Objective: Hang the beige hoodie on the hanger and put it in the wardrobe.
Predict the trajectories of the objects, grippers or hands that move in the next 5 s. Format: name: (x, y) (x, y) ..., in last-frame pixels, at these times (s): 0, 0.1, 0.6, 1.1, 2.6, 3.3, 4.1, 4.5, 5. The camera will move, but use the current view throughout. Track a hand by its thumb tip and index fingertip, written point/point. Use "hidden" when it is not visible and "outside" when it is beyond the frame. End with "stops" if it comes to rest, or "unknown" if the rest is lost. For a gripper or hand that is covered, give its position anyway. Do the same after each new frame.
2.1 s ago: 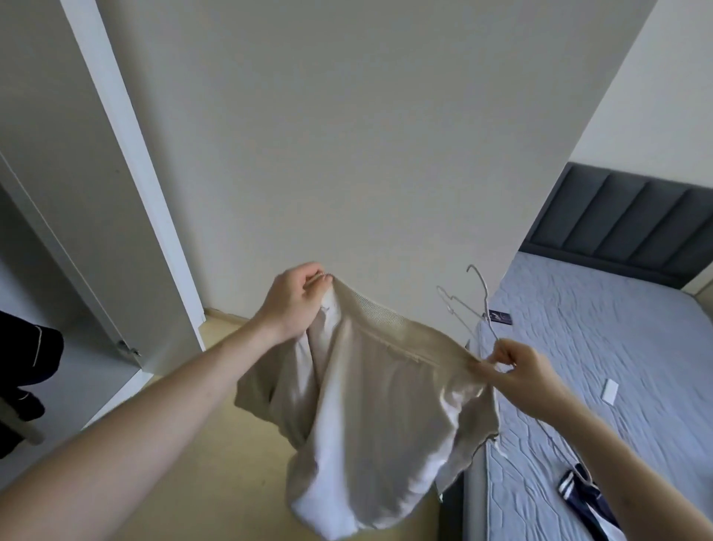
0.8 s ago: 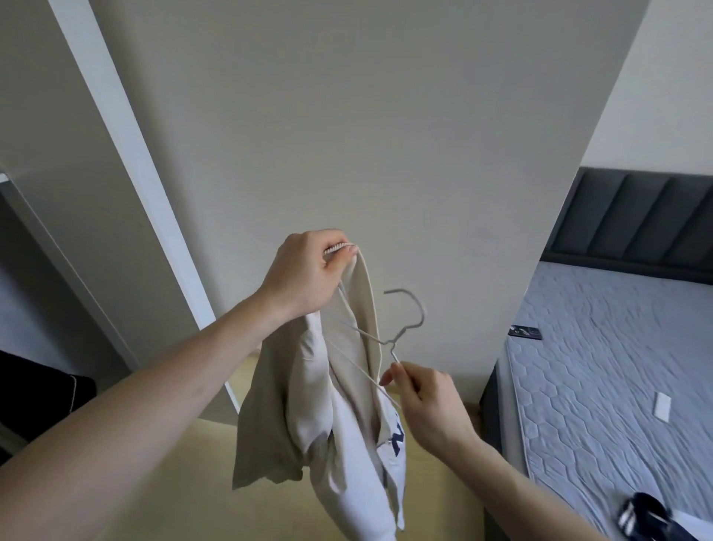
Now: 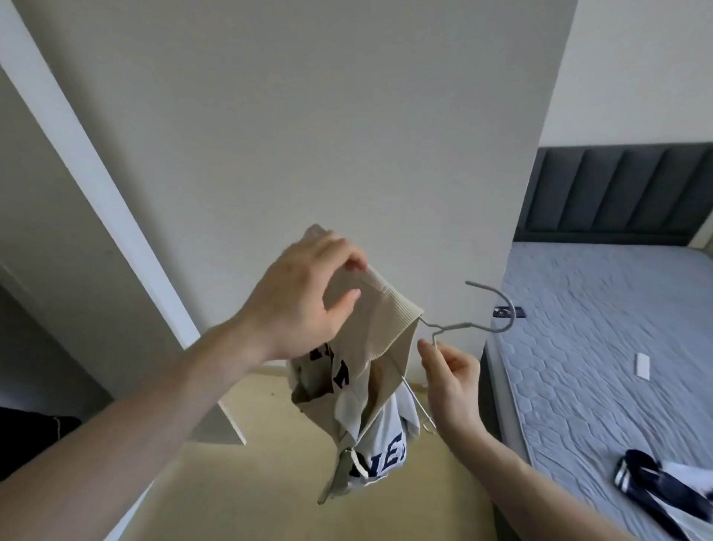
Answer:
beige lettered hoodie: (354, 374) (355, 364) (379, 382) (336, 400) (326, 380) (75, 447) outside outside outside
white wire hanger: (435, 332) (438, 329) (461, 305) (445, 248) (286, 202) (9, 308) outside outside outside
left hand: (357, 292)/(362, 273) (365, 281)/(372, 249) (385, 267)/(370, 275) (354, 231)/(337, 240) (193, 276)/(186, 299) outside outside outside outside
right hand: (420, 342)/(443, 381) (420, 340)/(443, 380) (456, 342)/(459, 334) (398, 407)/(403, 418) (384, 265)/(375, 244) (138, 338)/(173, 345) (43, 305)/(48, 315) (13, 300)/(32, 307) outside

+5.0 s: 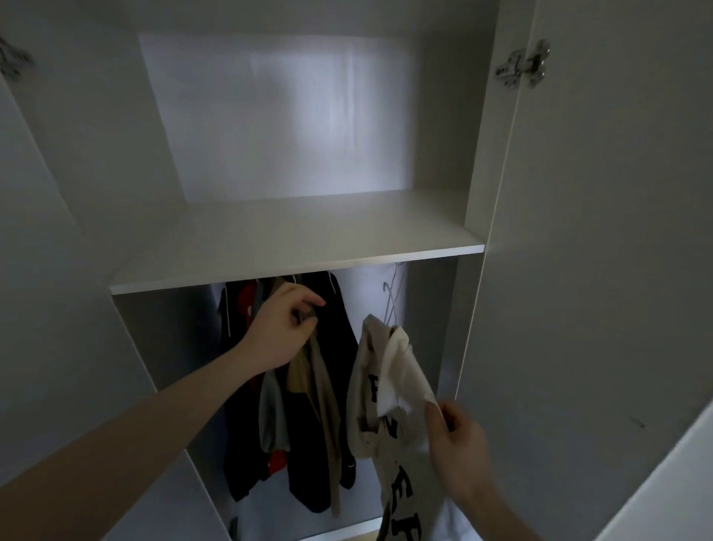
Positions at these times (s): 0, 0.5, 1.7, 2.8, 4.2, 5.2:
beige lettered hoodie: (396, 435) (392, 443) (391, 411) (378, 388) (383, 402) (383, 402)
white wire hanger: (396, 323) (414, 322) (390, 307) hidden hidden hidden
rose-gold wire hanger: (393, 288) (393, 288) (393, 288) (393, 288) (388, 303) (416, 326)
left hand: (311, 320)/(323, 307) (325, 359)/(332, 347) (310, 265)/(311, 254) (325, 249)/(318, 240) (324, 252)/(316, 239) (323, 255)/(325, 251)
right hand: (428, 405)/(428, 429) (439, 404)/(442, 440) (409, 364)/(407, 382) (366, 293)/(363, 305) (380, 320)/(376, 325) (431, 392)/(419, 397)

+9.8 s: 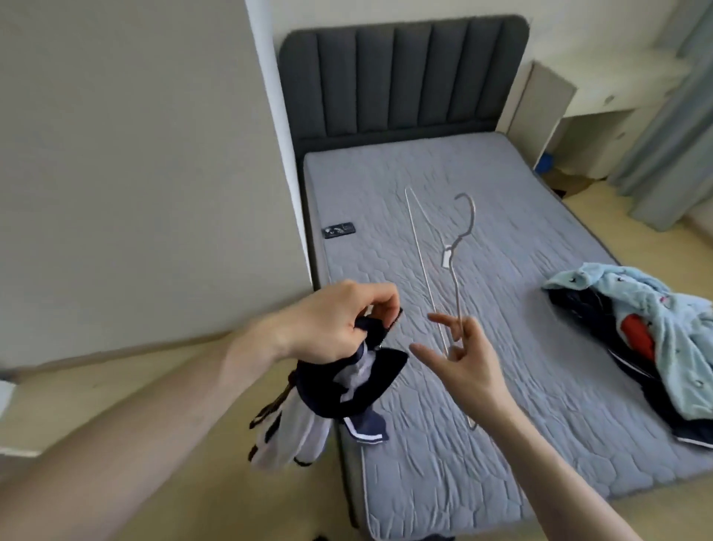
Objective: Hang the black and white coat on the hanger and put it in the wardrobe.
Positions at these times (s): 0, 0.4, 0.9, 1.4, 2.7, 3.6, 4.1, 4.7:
rose-gold wire hanger: (446, 284) (258, 288) (214, 312) (277, 314) (222, 280) (258, 294) (308, 334) (208, 377)
black and white coat: (329, 396) (188, 460) (238, 509) (274, 480) (225, 501) (213, 472) (202, 457) (119, 469)
left hand: (353, 328)/(388, 324) (202, 316)/(211, 309) (204, 443)/(194, 457) (265, 418)/(258, 420) (242, 423)/(240, 456) (158, 413)/(167, 412) (122, 366)/(136, 367) (83, 343)/(87, 341)
right hand: (414, 346)/(445, 339) (267, 345)/(304, 347) (237, 360)/(262, 372) (285, 366)/(309, 388) (227, 344)/(243, 356) (263, 357)/(295, 370) (300, 373)/(317, 386) (257, 386)/(247, 406)

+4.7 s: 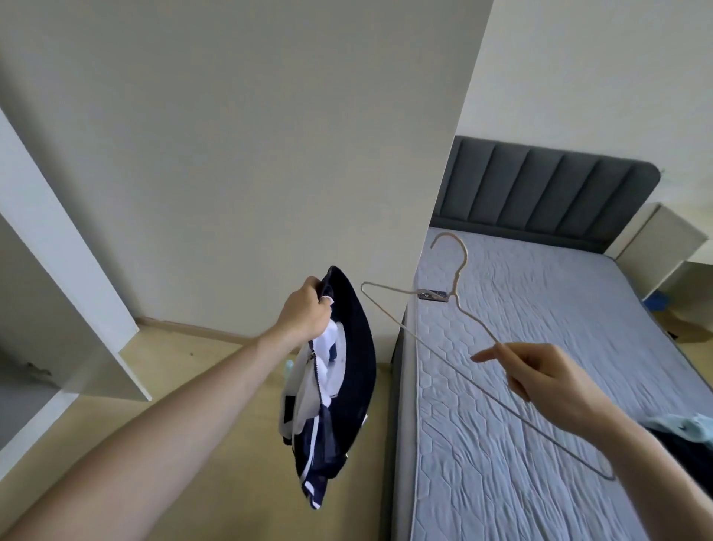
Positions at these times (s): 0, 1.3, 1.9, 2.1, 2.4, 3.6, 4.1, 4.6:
rose-gold wire hanger: (457, 329) (405, 329) (433, 316) (444, 299) (448, 268) (394, 211) (401, 208) (372, 210)
black and white coat: (329, 385) (356, 370) (372, 364) (366, 353) (356, 340) (366, 334) (330, 332) (330, 324)
left hand: (323, 295)/(321, 295) (383, 275)/(376, 286) (399, 271)/(396, 277) (400, 255)/(398, 266) (402, 231)/(399, 243) (340, 196)/(318, 218) (352, 186)/(326, 208) (321, 185)/(289, 202)
right hand: (499, 342)/(474, 357) (434, 345)/(421, 377) (459, 341)/(472, 385) (497, 334)/(501, 331) (437, 376)/(459, 343) (575, 317)/(550, 323) (411, 330)/(436, 297) (464, 316)/(457, 317)

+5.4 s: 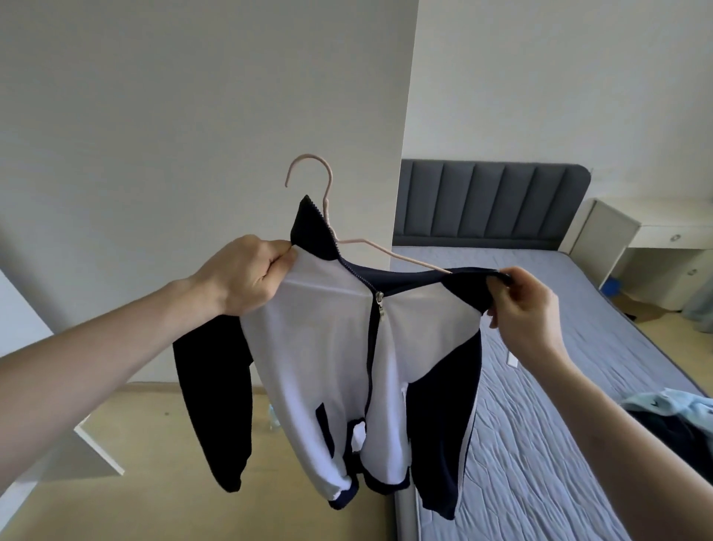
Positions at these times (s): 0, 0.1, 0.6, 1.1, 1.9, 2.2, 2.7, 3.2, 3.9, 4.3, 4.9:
rose-gold wire hanger: (340, 248) (347, 248) (343, 259) (378, 270) (412, 295) (447, 328) (460, 340) (432, 342) (329, 375) (177, 433) outside
black and white coat: (345, 363) (342, 365) (341, 371) (374, 376) (401, 391) (441, 433) (462, 447) (446, 426) (388, 454) (245, 508) outside
left hand: (292, 249)/(270, 272) (298, 246)/(275, 268) (305, 235)/(320, 256) (344, 243)/(335, 277) (384, 283)/(385, 292) (437, 393)/(423, 391) (457, 408)/(457, 418) (418, 380)/(420, 391) (296, 411)/(293, 394) (151, 466)/(159, 473) outside
right hand: (496, 278)/(486, 284) (491, 284)/(479, 286) (503, 292)/(491, 293) (455, 237)/(445, 243) (473, 309)/(469, 325) (503, 348)/(512, 373) (515, 365)/(522, 390) (486, 367)/(500, 393) (390, 379)/(414, 392) (258, 411)/(274, 419) outside/(25, 442)

